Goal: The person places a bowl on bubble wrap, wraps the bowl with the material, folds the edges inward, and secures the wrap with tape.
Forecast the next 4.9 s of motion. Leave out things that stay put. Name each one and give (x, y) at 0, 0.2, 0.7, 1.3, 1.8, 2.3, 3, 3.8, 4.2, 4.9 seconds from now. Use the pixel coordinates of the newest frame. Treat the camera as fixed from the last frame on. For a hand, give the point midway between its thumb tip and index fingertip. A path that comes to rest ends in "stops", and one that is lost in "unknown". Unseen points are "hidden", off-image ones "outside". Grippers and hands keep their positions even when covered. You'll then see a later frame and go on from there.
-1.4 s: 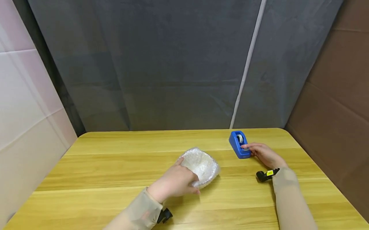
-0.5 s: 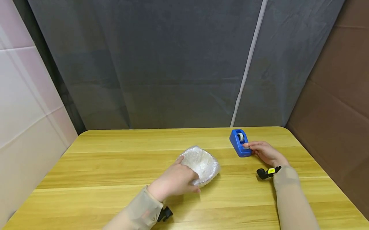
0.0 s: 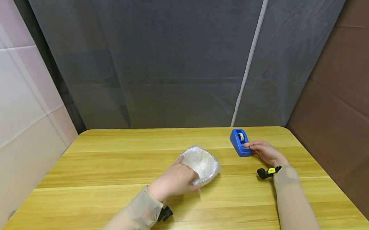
strip of clear tape: hidden hidden hidden hidden (247, 148) (251, 148) (251, 153) (250, 156) stops
right hand: (238, 145) (239, 145) (238, 143) (238, 141) (240, 145) (246, 151) (245, 156) (242, 160) stops

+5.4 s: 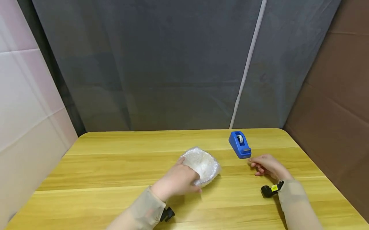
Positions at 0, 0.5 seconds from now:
strip of clear tape: (249, 159) (238, 157)
right hand: (242, 162) (232, 161)

